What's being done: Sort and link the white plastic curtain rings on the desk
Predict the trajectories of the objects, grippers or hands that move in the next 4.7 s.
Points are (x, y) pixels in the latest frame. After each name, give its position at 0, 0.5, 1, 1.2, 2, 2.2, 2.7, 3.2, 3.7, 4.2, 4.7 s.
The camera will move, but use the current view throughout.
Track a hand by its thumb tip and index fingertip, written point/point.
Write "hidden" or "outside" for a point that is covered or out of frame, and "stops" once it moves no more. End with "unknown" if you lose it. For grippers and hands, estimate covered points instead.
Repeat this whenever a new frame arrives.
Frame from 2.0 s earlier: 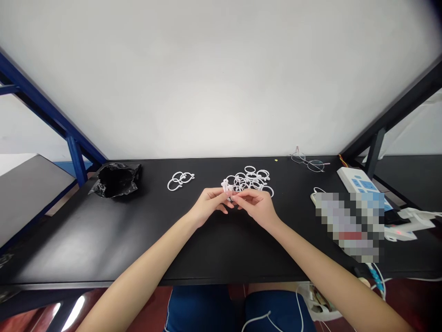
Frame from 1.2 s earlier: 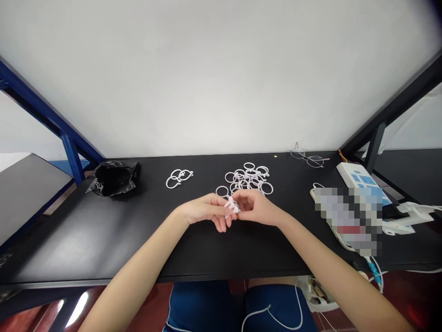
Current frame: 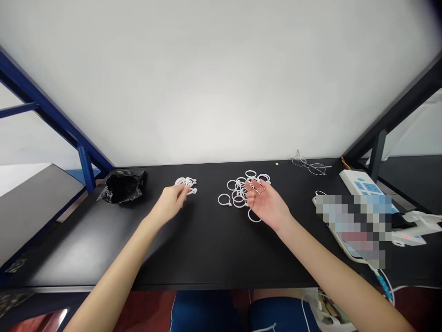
bunch of white curtain rings: hidden hidden (240, 194) (240, 195) (223, 185) (220, 186) (216, 186) (218, 187) (226, 195) (229, 223) (230, 215)
white curtain ring: (255, 215) (255, 215) (255, 215) (255, 215) (255, 215) (225, 216) (231, 210) (235, 220) (235, 203) hidden hidden
left hand: (191, 188)/(187, 200) (226, 204)/(224, 198) (238, 204)/(239, 206) (237, 210)/(237, 211) (227, 192)/(224, 189) (223, 185)/(226, 191) (225, 190)/(228, 188) (225, 186)/(230, 195) (232, 194)/(238, 202) (233, 235)/(236, 244) (230, 213)/(234, 233)
right hand: (259, 179)/(254, 182) (259, 178)/(256, 183) (247, 192)/(245, 195) (250, 188)/(248, 191) (234, 210)/(234, 204) (227, 224)/(227, 217) (234, 215)/(235, 219) (239, 212)/(239, 217) (239, 198)/(236, 200) (239, 233)/(231, 215) (236, 214)/(237, 229)

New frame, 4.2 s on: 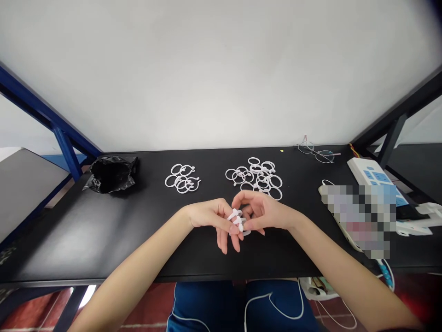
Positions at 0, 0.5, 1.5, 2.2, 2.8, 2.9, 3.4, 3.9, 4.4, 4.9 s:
bunch of white curtain rings: (237, 220) (241, 214) (190, 165) stops
bunch of white curtain rings: hidden hidden hidden (239, 191) (249, 191) (246, 191) (235, 192) (234, 183) (234, 184) (238, 188)
white curtain ring: hidden hidden (232, 174) (233, 175) (223, 177) (226, 177) hidden hidden hidden hidden
left hand: (240, 232)/(243, 240) (239, 209)/(242, 230) (196, 168)/(195, 176) (228, 193)/(237, 182) (225, 185)/(227, 187) (229, 184)/(228, 185) (232, 182)/(237, 189) (240, 192)/(240, 191) stops
right hand: (246, 229)/(236, 208) (245, 211)/(245, 226) (265, 170)/(262, 170) (240, 197)/(235, 195) (248, 194)/(254, 199) (246, 198)/(250, 202) (241, 199)/(238, 202) (245, 186)/(243, 187) (240, 192)/(239, 191) (243, 194)/(240, 182)

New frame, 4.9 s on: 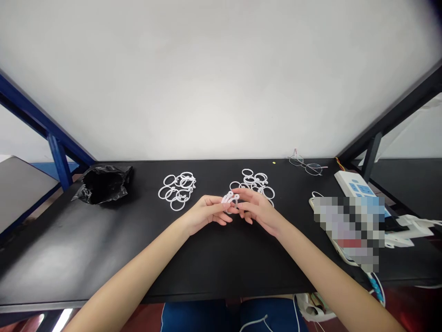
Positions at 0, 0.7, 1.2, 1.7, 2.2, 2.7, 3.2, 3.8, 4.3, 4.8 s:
bunch of white curtain rings: (230, 199) (232, 227) (237, 238) (208, 181) (203, 189) stops
bunch of white curtain rings: hidden hidden hidden hidden hidden (249, 182) (234, 191) (228, 190) (232, 191) (236, 198)
left hand: (229, 204)/(234, 205) (229, 217)/(232, 236) (219, 238)/(213, 259) (215, 184)/(212, 196) (205, 191)/(202, 192) (235, 197)/(240, 191) (238, 194)/(240, 199) (235, 191)/(235, 195) (237, 194)/(238, 199) (241, 198)/(244, 205)
right hand: (235, 205)/(232, 193) (236, 230)/(235, 241) (253, 242)/(251, 266) (257, 180)/(254, 177) (247, 196)/(244, 191) (250, 185)/(254, 187) (238, 199)/(238, 196) (259, 191)/(257, 191) (251, 193)/(252, 191) (241, 198)/(239, 196)

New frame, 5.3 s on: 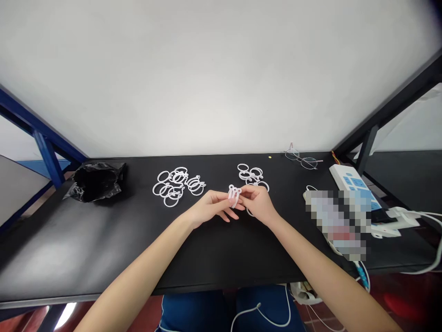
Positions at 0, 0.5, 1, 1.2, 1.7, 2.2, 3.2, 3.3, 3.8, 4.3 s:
bunch of white curtain rings: (234, 196) (236, 199) (228, 241) (228, 238) (227, 275) (187, 169) (186, 177) stops
white curtain ring: hidden hidden (253, 209) (253, 209) (253, 209) (253, 209) (253, 209) (253, 209) (242, 209) (230, 202)
bunch of white curtain rings: hidden hidden hidden hidden hidden hidden (252, 188) (252, 189) (259, 199) (252, 202)
left hand: (237, 200)/(243, 203) (231, 205)/(235, 215) (229, 240)/(223, 260) (229, 237)/(218, 256) (208, 273)/(197, 291) (196, 168)/(195, 181) (214, 186)/(216, 187) (234, 208)/(237, 200) (237, 215)/(238, 212) (232, 207)/(228, 207)
right hand: (233, 197)/(233, 197) (235, 210)/(237, 204) (234, 261)/(226, 255) (237, 251)/(230, 257) (253, 280)/(247, 297) (257, 175)/(253, 173) (259, 195)/(251, 195) (256, 195)/(250, 196) (261, 199)/(262, 200) (256, 209)/(257, 209)

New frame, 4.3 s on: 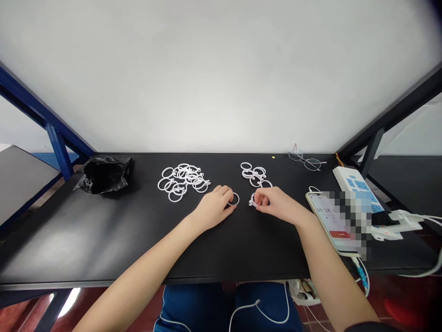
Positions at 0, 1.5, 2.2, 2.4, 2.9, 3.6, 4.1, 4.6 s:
bunch of white curtain rings: (255, 200) (234, 195) (234, 196) (235, 197) (237, 200) (238, 208) (234, 217) (237, 227)
left hand: (234, 205)/(231, 204) (229, 201)/(232, 195) (228, 200)/(231, 199) (229, 201)/(231, 201) (233, 202)/(232, 187) (234, 200)/(232, 209) (229, 217)/(235, 234) (236, 229)/(238, 246)
right hand: (258, 207)/(259, 207) (232, 201)/(232, 207) (234, 203)/(239, 211) (234, 206)/(240, 212) (236, 212)/(240, 212) (243, 214)/(241, 214) (242, 217)/(239, 222) (243, 224)/(243, 242)

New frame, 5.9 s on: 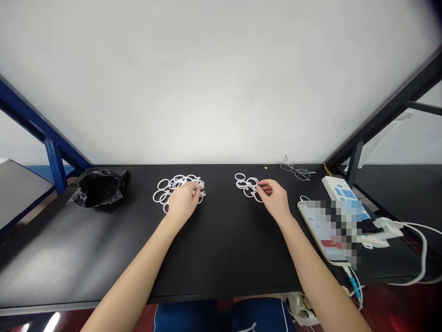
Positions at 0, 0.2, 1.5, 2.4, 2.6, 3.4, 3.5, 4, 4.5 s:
bunch of white curtain rings: hidden hidden (221, 191) (233, 207) (233, 212) (231, 232) (229, 230) (235, 246) (226, 197)
left hand: (198, 187)/(198, 193) (198, 190)/(199, 186) (224, 194)/(223, 199) (233, 213)/(237, 216) (231, 218)/(236, 223) (227, 240)/(230, 247) (225, 236)/(227, 243) (226, 237)/(219, 260) (218, 193)/(217, 205)
right hand: (258, 187)/(258, 186) (248, 193)/(248, 187) (240, 205)/(236, 203) (233, 215)/(228, 206) (238, 217)/(232, 210) (233, 230)/(228, 228) (241, 246)/(230, 239) (237, 277)/(234, 267) (235, 209)/(232, 195)

